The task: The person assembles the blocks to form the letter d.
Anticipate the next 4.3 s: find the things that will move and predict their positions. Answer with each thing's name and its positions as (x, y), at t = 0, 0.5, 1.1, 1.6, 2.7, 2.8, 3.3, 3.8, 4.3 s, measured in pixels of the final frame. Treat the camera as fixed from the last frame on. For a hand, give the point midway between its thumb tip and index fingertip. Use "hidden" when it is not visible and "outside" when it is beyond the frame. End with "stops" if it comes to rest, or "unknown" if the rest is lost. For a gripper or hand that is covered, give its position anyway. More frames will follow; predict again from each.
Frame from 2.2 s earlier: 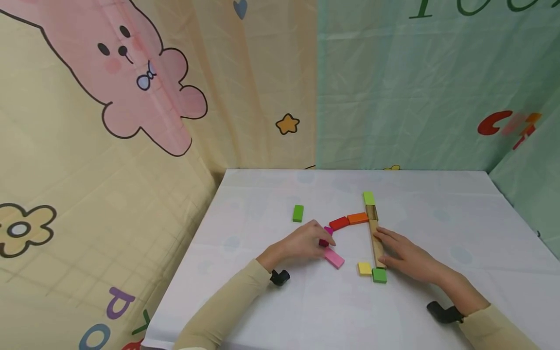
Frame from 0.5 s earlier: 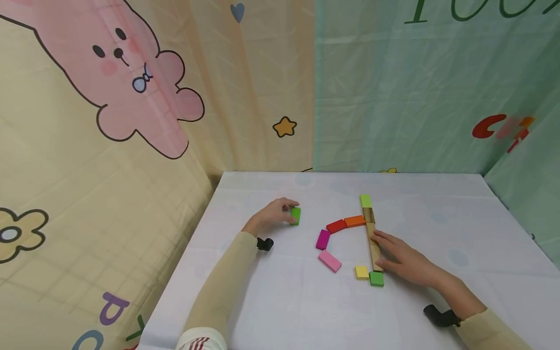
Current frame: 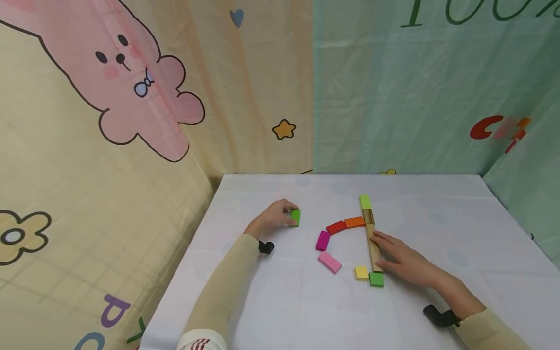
long green block: (295, 218) (296, 217) (298, 219) (301, 219) (320, 223) (323, 224) (331, 229) (341, 236) (350, 246)
left hand: (296, 217) (296, 217) (296, 214) (300, 213) (319, 219) (321, 220) (331, 225) (342, 233) (353, 243)

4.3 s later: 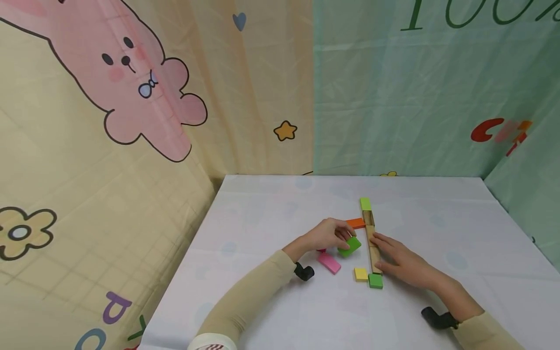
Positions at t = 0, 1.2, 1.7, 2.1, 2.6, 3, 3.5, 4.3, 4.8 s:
long green block: (350, 247) (354, 260) (353, 266) (353, 269) (353, 274) stops
yellow square block: (361, 275) (361, 275) (361, 276) (361, 281) (362, 286) stops
left hand: (352, 244) (356, 259) (356, 264) (356, 268) (356, 272) (355, 272) (351, 258) (337, 249) unknown

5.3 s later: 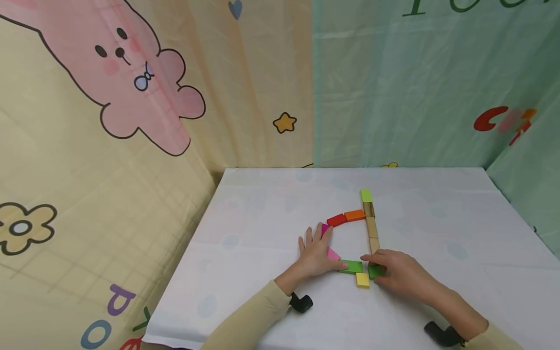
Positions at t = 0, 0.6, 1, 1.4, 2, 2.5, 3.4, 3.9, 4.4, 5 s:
yellow square block: (362, 280) (362, 280) (362, 280) (362, 280) (362, 280) (361, 285) (362, 285) (366, 278) (376, 269) (384, 270)
right hand: (367, 273) (362, 268) (360, 269) (361, 270) (358, 281) (356, 290) (356, 292) (360, 283) (371, 274) (379, 274)

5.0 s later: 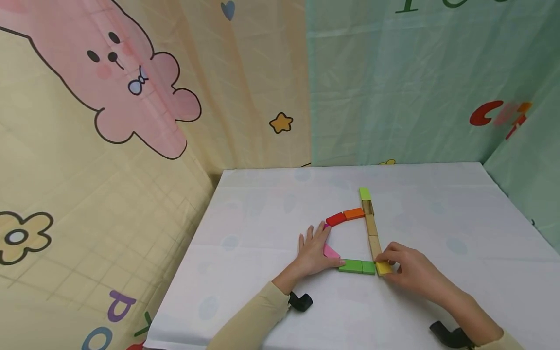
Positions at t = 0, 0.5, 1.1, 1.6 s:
right hand: (379, 272) (377, 273) (376, 272) (375, 260)

